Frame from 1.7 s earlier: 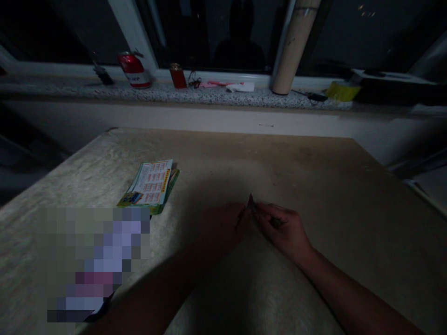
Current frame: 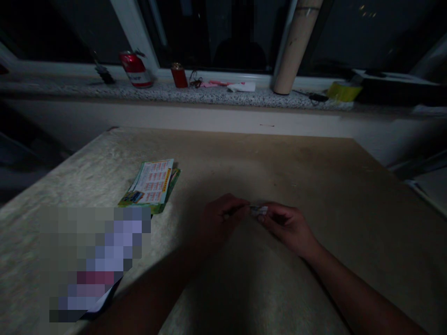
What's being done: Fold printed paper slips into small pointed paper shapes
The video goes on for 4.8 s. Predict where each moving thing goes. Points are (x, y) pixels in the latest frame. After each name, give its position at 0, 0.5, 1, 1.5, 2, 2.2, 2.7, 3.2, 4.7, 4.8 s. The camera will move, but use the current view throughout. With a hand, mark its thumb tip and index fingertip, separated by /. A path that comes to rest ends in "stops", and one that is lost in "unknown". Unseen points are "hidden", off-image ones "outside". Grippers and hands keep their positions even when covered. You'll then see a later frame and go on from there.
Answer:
small folded printed paper slip: (258, 210) (256, 212) (257, 215) (254, 223) (253, 235) (252, 238) (251, 238) (251, 235) (247, 225) (247, 226)
left hand: (248, 209)/(250, 210) (254, 212)/(252, 200) (256, 214)/(258, 207) (256, 221)/(257, 220) (262, 233)/(259, 231) (262, 238)/(259, 234) (262, 235)/(258, 236) (263, 237)/(255, 232) (252, 211)/(252, 223) (251, 209)/(251, 223)
right hand: (259, 217)/(255, 215) (260, 213)/(254, 211) (265, 207)/(254, 212) (265, 217)/(260, 213) (262, 229)/(257, 228) (262, 231)/(255, 226) (261, 231)/(257, 230) (259, 229)/(258, 230) (260, 226)/(256, 224) (261, 228)/(255, 225)

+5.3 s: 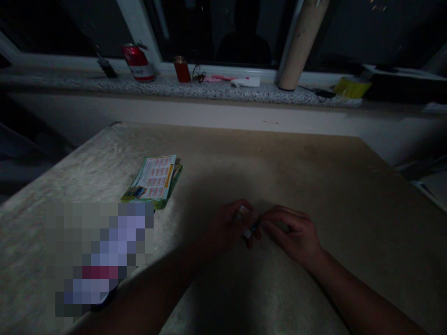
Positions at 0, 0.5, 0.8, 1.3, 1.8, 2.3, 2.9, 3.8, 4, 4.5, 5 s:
left hand: (259, 212)/(255, 222) (262, 221)/(259, 225) (264, 224)/(260, 227) (262, 221)/(258, 226) (254, 214)/(252, 211) (252, 209)/(248, 203) (252, 213)/(242, 205) (248, 208)/(242, 208) (248, 208)/(241, 203) (246, 211)/(250, 211) (242, 215)/(250, 212)
right hand: (263, 223)/(259, 226) (264, 221)/(264, 228) (263, 224)/(266, 237) (265, 218)/(266, 230) (261, 216)/(264, 226) (260, 215)/(262, 222) (263, 214)/(266, 220) stops

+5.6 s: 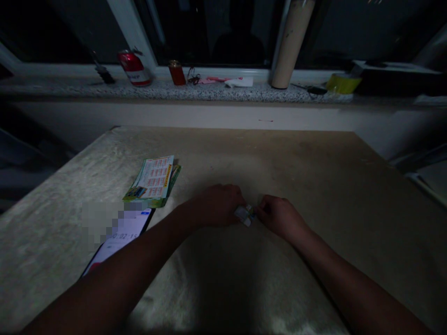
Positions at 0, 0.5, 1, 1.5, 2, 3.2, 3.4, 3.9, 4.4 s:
left hand: (240, 215)/(243, 211) (253, 218)/(251, 215) (248, 222)/(250, 217) (233, 225)/(237, 220) (247, 249)/(248, 225) (250, 251)/(244, 211) (256, 255)/(255, 212) (242, 259)/(251, 224) (250, 224)/(256, 215)
right hand: (258, 209)/(262, 214) (258, 209)/(262, 214) (258, 209)/(262, 214) (258, 209)/(262, 215) (258, 209)/(262, 215) (258, 209)/(262, 215) (258, 210)/(263, 215) (257, 209)/(263, 215) (266, 199)/(272, 206)

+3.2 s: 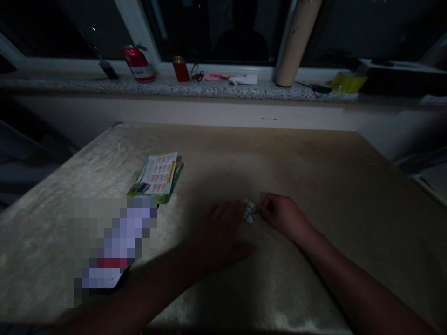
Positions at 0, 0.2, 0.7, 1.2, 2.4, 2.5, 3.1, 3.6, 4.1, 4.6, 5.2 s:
left hand: (252, 248)/(247, 208) (258, 252)/(258, 210) (244, 256)/(254, 222) (253, 222)/(259, 213) (250, 207)/(247, 209) (249, 204)/(246, 208) (255, 230)/(252, 213) (256, 229)/(253, 220) (247, 216)/(243, 218) (246, 211)/(242, 216) (244, 209)/(241, 213)
right hand: (260, 207)/(264, 213) (260, 208)/(265, 213) (259, 207)/(265, 213) (269, 197)/(275, 204) (256, 213)/(262, 220) (255, 216)/(260, 219) (261, 217)/(256, 218) (260, 226)/(255, 220) (261, 219)/(256, 217) (262, 213)/(260, 213) (258, 207)/(260, 208)

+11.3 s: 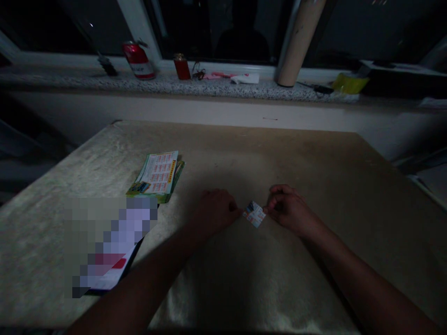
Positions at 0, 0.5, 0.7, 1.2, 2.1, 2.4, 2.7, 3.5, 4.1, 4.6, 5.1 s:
small folded printed paper slip: (254, 214) (255, 212) (254, 214) (259, 205) (265, 214) (264, 213) (263, 215) (257, 215) (256, 221) (259, 220) (258, 214)
left hand: (241, 211)/(233, 213) (241, 211)/(238, 210) (241, 212)/(238, 210) (247, 209)/(247, 204) (262, 216)/(261, 212) (260, 215)/(258, 213) (256, 211)/(254, 218) (255, 209)/(250, 220) (257, 214)/(254, 227) (254, 212)/(247, 224) (253, 208)/(250, 218)
right hand: (266, 209)/(269, 212) (271, 205)/(269, 210) (264, 213)/(263, 212) (267, 205)/(267, 206) (271, 203)/(274, 206) (270, 202)/(275, 207) (265, 208)/(267, 199) (261, 213)/(264, 227) (261, 219)/(265, 234) (264, 219)/(271, 233) (271, 210)/(261, 196)

